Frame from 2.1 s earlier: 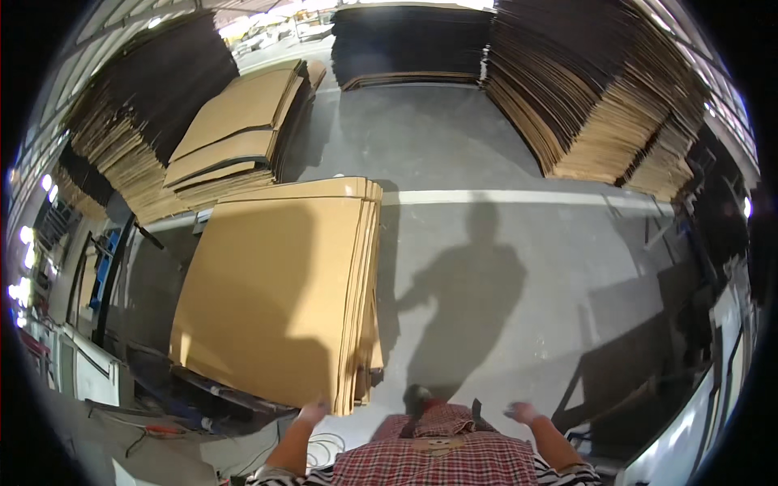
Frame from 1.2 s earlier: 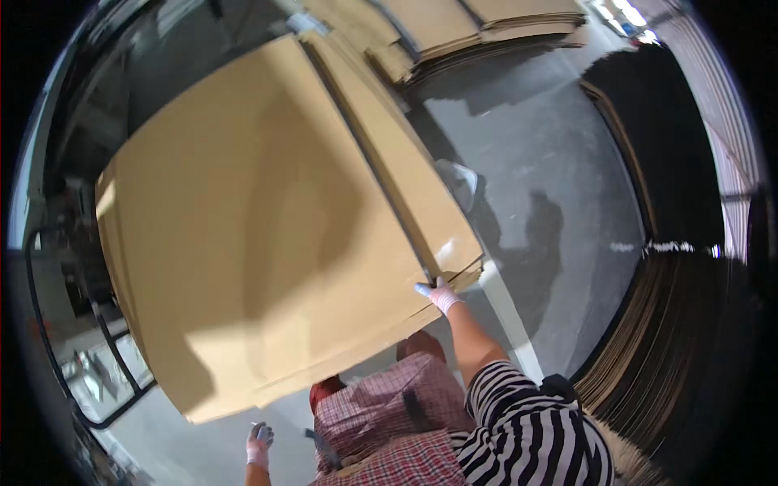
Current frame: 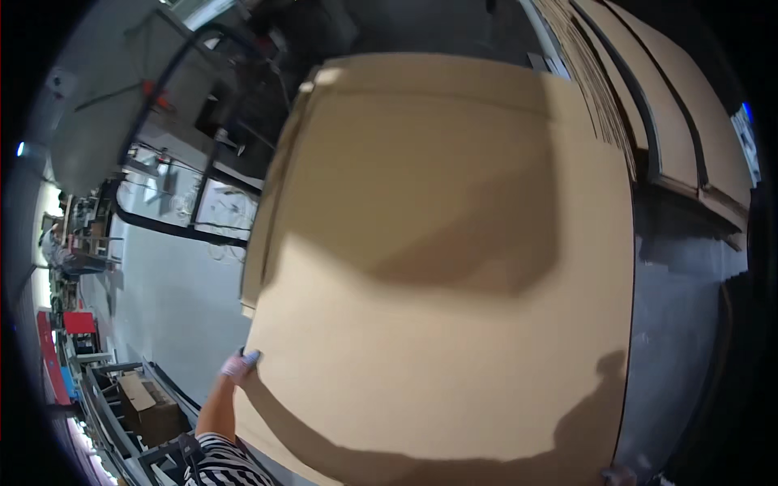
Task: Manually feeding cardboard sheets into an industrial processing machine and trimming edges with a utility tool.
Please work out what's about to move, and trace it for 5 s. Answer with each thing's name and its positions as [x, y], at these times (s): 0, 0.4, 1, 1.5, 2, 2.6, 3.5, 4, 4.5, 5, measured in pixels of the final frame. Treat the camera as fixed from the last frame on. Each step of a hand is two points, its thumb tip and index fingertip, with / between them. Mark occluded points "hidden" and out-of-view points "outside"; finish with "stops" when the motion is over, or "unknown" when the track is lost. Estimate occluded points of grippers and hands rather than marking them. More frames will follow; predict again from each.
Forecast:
bundle of large cardboard sheets: [438, 286] [448, 285] [288, 247] hidden hidden hidden hidden [45, 130] [62, 86] [90, 45]
left hand: [262, 360]/[252, 353] [249, 344]/[246, 351] unknown
right hand: [623, 455]/[627, 454] [637, 396]/[628, 403] unknown

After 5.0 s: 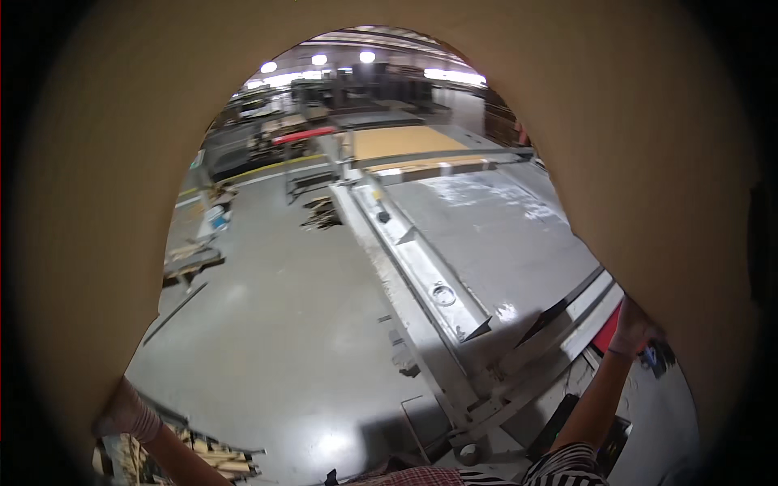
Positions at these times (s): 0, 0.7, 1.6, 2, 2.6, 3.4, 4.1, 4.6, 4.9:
bundle of large cardboard sheets: [389, 12] [478, 71] [489, 210] [492, 208] [463, 241] [469, 236] [466, 192] stops
left hand: [79, 414]/[71, 370] [271, 145]/[275, 133] [379, 161]/[389, 168] [394, 162]/[396, 170] [404, 179]/[398, 189] [383, 190]/[382, 190] [326, 182]/[325, 186] [388, 178]/[392, 179] [386, 183]/[394, 179]
right hand: [676, 332]/[676, 273] [601, 303]/[639, 274] [585, 324]/[590, 337] [587, 309]/[588, 331] [556, 334]/[552, 353] [537, 335]/[542, 354] [431, 193]/[438, 194] [402, 183]/[416, 178] [416, 180]/[430, 180]

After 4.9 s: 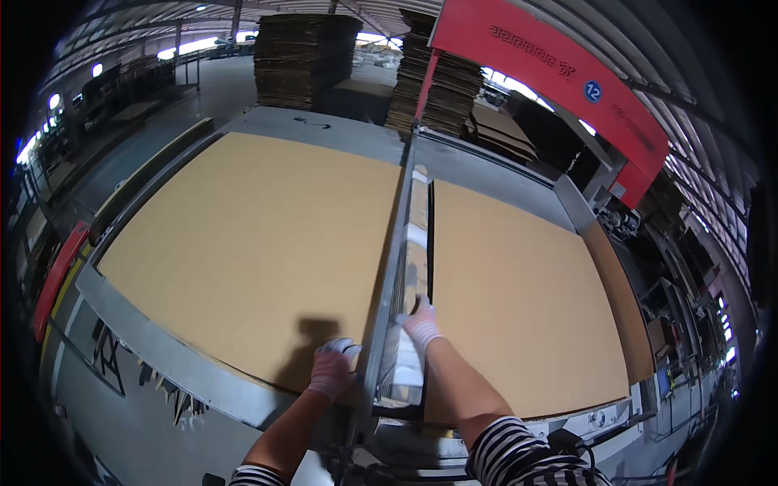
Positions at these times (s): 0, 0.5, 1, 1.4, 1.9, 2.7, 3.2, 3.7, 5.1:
tape-wrapped weight beam: [413, 279] [492, 259] [474, 271] stops
red-topped metal trestle: [58, 277] [58, 277] [58, 277] [58, 277] [58, 277] [66, 276] [37, 272] [31, 260] [31, 260]
long dark metal bar: hidden hidden [88, 165] [88, 165] [88, 165] [88, 165] [88, 165] [88, 165] [130, 159]
roll of white tape: hidden hidden hidden [110, 194] [110, 194] [110, 194] [110, 194] [110, 194] [137, 213]
left hand: [353, 371]/[354, 348] [328, 388]/[323, 369] outside outside/[128, 479] unknown
right hand: [397, 318]/[418, 297] [489, 322]/[502, 302] outside [91, 431]/[94, 430] [47, 355]/[48, 360] [82, 246]/[88, 246] [56, 228]/[57, 234] [60, 216]/[63, 221] [136, 222]/[140, 216]

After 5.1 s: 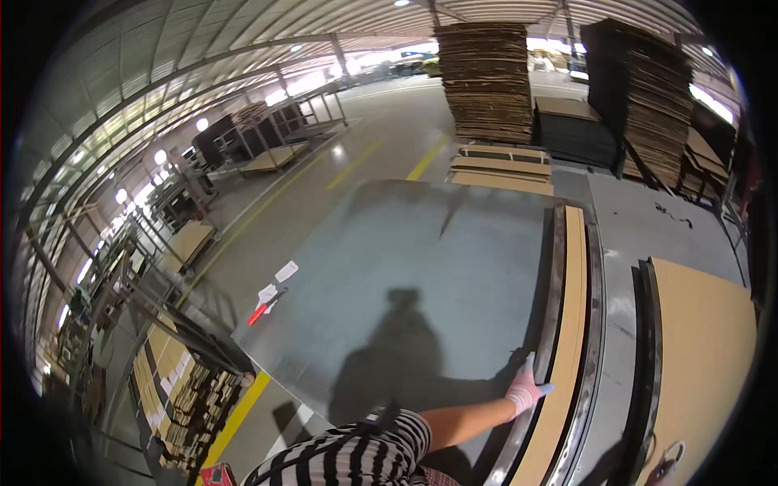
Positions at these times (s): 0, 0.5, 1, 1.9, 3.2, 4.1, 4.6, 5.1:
long dark metal bar: [588, 352] [588, 337] [575, 478] hidden hidden hidden hidden hidden
roll of white tape: [670, 454] [651, 447] [629, 437] stops
left hand: [548, 385]/[530, 350] [558, 414]/[568, 393] [547, 427]/[561, 398] unknown
right hand: [662, 463]/[671, 454] [561, 431]/[589, 412] outside unknown

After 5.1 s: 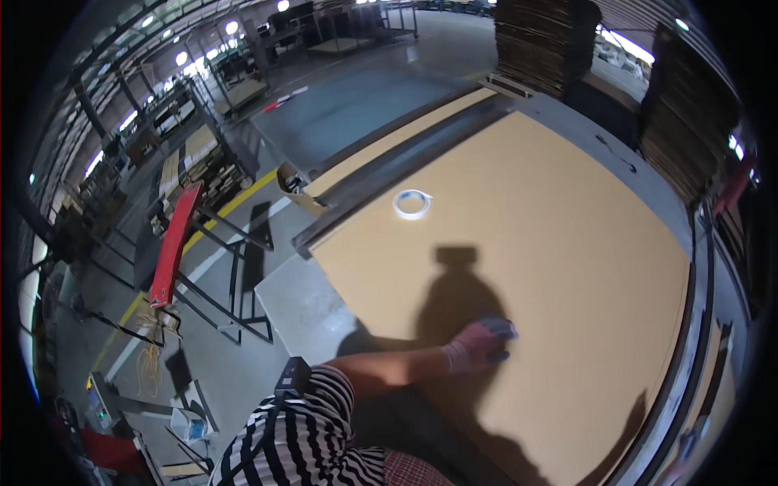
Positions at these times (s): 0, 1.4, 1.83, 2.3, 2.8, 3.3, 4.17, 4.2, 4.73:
stack of large cardboard sheets: [517, 273] [517, 273] [517, 273] [517, 273] [517, 273] [517, 273] [484, 212] [479, 209] [424, 148]
long dark metal bar: hidden [664, 396] [664, 396] [664, 396] [664, 396] [664, 396] [632, 289] [627, 279] [507, 177]
long dark metal bar: [407, 168] [411, 152] [374, 154] [688, 373] [663, 458] [670, 415] [674, 376] stops
stack of narrow cardboard strips: [399, 136] [399, 136] [399, 136] [399, 136] [399, 136] [399, 136] [387, 110] [383, 108] [335, 87]
left hand: [499, 351]/[508, 330] [388, 169]/[388, 159] [284, 210]/[307, 204] [648, 365]/[642, 367] [649, 475]/[637, 480] [507, 351]/[510, 321] [281, 309]/[287, 312] [282, 310]/[288, 313] [281, 291]/[281, 288]

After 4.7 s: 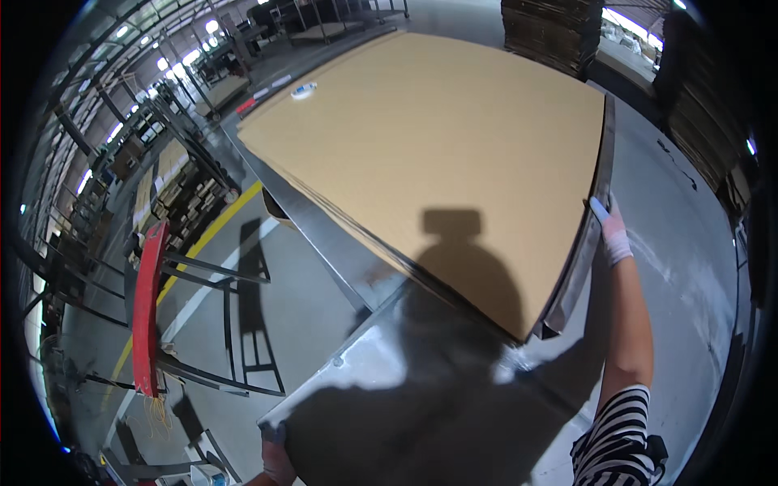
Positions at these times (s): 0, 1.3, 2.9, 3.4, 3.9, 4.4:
stack of large cardboard sheets: [444, 152] [401, 113] stops
long dark metal bar: [593, 219] [466, 170] hidden hidden hidden hidden
right hand: [594, 200]/[605, 190] [447, 273]/[457, 246] unknown

